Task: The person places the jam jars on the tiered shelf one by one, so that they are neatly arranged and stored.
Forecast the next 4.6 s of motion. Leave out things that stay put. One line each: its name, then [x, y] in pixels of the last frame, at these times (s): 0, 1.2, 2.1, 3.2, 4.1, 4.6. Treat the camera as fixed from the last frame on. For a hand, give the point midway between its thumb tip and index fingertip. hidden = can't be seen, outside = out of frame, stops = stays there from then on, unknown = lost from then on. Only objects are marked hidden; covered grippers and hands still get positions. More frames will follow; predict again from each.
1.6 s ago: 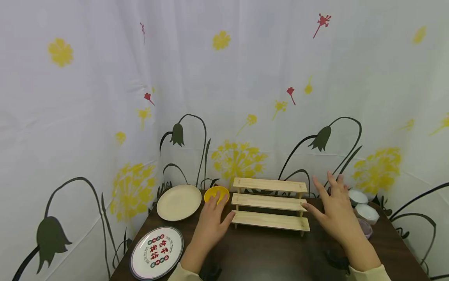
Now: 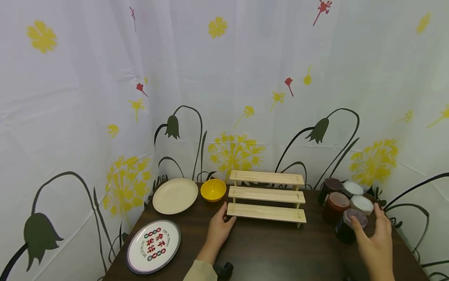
dark purple jam jar: [349, 226] [351, 224] [351, 222] [331, 218] [279, 185] [258, 169]
right hand: [354, 210] [340, 225] [336, 226] [319, 222] [267, 186] [248, 170]

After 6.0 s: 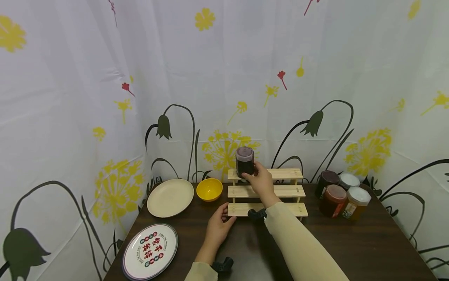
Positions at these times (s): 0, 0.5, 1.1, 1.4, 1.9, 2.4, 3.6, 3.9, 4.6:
right hand: [237, 166] [237, 167] [244, 182] [256, 192] [289, 193] [328, 197] [322, 196] [321, 196] [316, 198]

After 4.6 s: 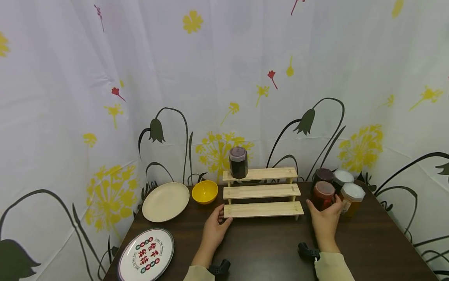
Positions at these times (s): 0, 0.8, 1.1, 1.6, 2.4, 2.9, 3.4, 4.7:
red jam jar: [323, 196] [320, 197] [319, 197] [322, 195] [323, 189] [311, 179] [293, 169] [279, 161]
right hand: [312, 196] [309, 199] [307, 199] [309, 197] [311, 192] [298, 180] [281, 170] [269, 165]

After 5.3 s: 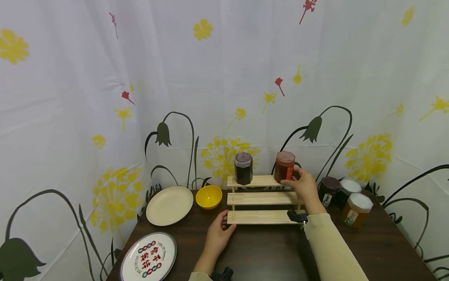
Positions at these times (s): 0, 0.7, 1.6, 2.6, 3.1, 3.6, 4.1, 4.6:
right hand: [274, 174] [276, 174] [302, 186] [356, 185] [358, 197] [345, 207] stops

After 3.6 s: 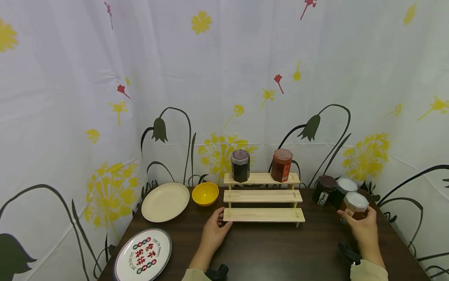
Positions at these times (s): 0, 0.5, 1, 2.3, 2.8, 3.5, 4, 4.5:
amber jam jar with white lid: [352, 208] [352, 208] [352, 209] [371, 207] [372, 204] [364, 190] [322, 187] [286, 194]
right hand: [341, 206] [340, 207] [339, 207] [353, 204] [355, 201] [345, 189] [306, 188] [272, 195]

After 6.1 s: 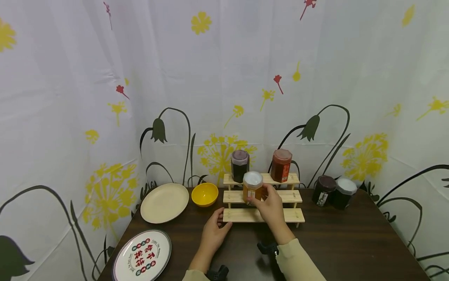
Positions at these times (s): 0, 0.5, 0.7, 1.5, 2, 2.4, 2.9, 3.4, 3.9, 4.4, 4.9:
right hand: [244, 190] [243, 190] [243, 189] [243, 189] [246, 190] [256, 192] [291, 183] [324, 181] [345, 181] [344, 195] [341, 196]

